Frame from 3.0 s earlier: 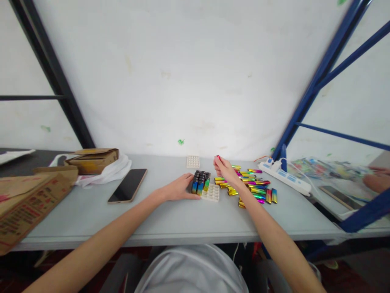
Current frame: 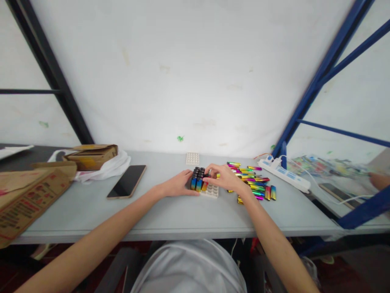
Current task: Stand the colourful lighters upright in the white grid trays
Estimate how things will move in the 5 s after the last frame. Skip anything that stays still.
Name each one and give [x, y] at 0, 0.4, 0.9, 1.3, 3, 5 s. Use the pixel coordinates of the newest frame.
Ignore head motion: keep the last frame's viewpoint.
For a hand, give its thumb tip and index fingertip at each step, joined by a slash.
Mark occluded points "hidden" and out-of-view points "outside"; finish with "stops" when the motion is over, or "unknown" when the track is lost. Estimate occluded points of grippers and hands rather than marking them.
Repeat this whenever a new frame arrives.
silver and gold lighter: hidden hidden hidden [227, 170] [221, 165] [202, 186]
right hand: [203, 181]/[205, 177] [204, 180]/[206, 177] [225, 165]/[224, 165] [229, 172]/[226, 171] [214, 161]/[220, 171] [224, 175]/[222, 175]

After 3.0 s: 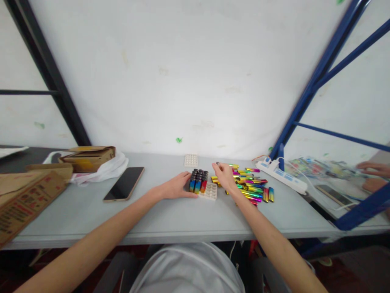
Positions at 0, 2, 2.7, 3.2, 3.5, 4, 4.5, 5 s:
silver and gold lighter: [219, 167] [200, 188] stops
green and gold lighter: hidden [226, 173] [222, 163] [223, 164] [224, 165] [220, 166] [215, 172] [209, 178]
right hand: [212, 163]/[219, 173] [222, 177]/[220, 177] [221, 157]/[222, 162] [216, 160]/[220, 170] [218, 162]/[222, 171] [213, 163]/[220, 172] unknown

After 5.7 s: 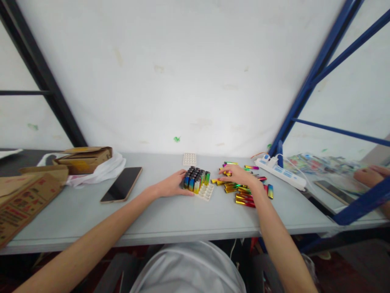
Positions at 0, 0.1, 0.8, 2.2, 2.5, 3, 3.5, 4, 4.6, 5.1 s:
pink and gold lighter: [216, 181] [217, 180] [218, 169] [219, 167] [220, 165] [211, 172] [206, 180] stops
silver and gold lighter: hidden hidden [221, 185] [221, 185] [221, 185] [221, 185] [221, 185] [221, 185] [219, 167] [220, 169]
right hand: [220, 177]/[219, 175] [219, 181]/[218, 180] [216, 159]/[216, 164] [212, 164]/[219, 173] [213, 162]/[217, 171] [207, 168]/[208, 172] [206, 178]/[209, 174] [218, 177]/[218, 177] [219, 168]/[217, 168] [214, 164]/[220, 172]

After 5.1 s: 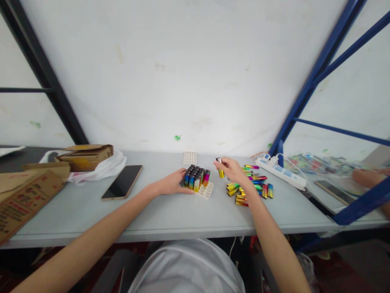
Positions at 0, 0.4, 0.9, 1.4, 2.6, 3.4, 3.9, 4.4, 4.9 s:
silver and gold lighter: [220, 168] [220, 163] [221, 164] [220, 167] [206, 181] stops
right hand: [214, 162]/[220, 171] [213, 162]/[221, 170] [216, 165]/[223, 172] [215, 168]/[222, 174] [209, 179]/[208, 176] [207, 183]/[207, 179] [208, 177]/[205, 170] unknown

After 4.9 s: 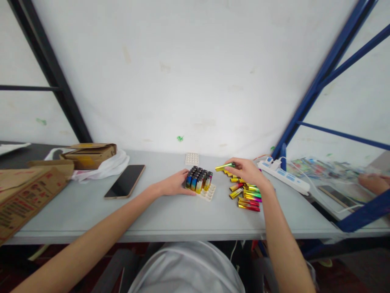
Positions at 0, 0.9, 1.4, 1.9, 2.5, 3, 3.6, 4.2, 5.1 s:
green and gold lighter: [224, 167] [223, 164] [222, 165] [224, 164] [221, 165] [209, 183] [207, 187] stops
silver and gold lighter: [236, 193] [236, 193] [236, 193] [236, 193] [236, 193] [236, 193] [236, 193] [236, 193] [227, 163]
right hand: [225, 169]/[225, 168] [220, 156]/[218, 160] [212, 163]/[222, 173] [216, 163]/[224, 171] [215, 163]/[218, 169] [209, 176]/[209, 178] [207, 185]/[209, 184] [240, 194]/[237, 190] [227, 159]/[226, 161]

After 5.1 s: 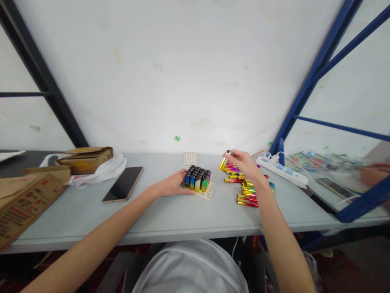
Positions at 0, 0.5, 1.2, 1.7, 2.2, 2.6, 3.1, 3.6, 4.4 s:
silver and gold lighter: [225, 160] [221, 157] [221, 161] [218, 163] [206, 184] [203, 187] stops
right hand: [224, 156]/[224, 159] [214, 153]/[217, 163] [213, 160]/[224, 168] [210, 162]/[218, 170] [202, 178]/[210, 184] [203, 185]/[207, 181] [202, 186]/[207, 183] [209, 184]/[211, 179] [244, 166]/[242, 161]

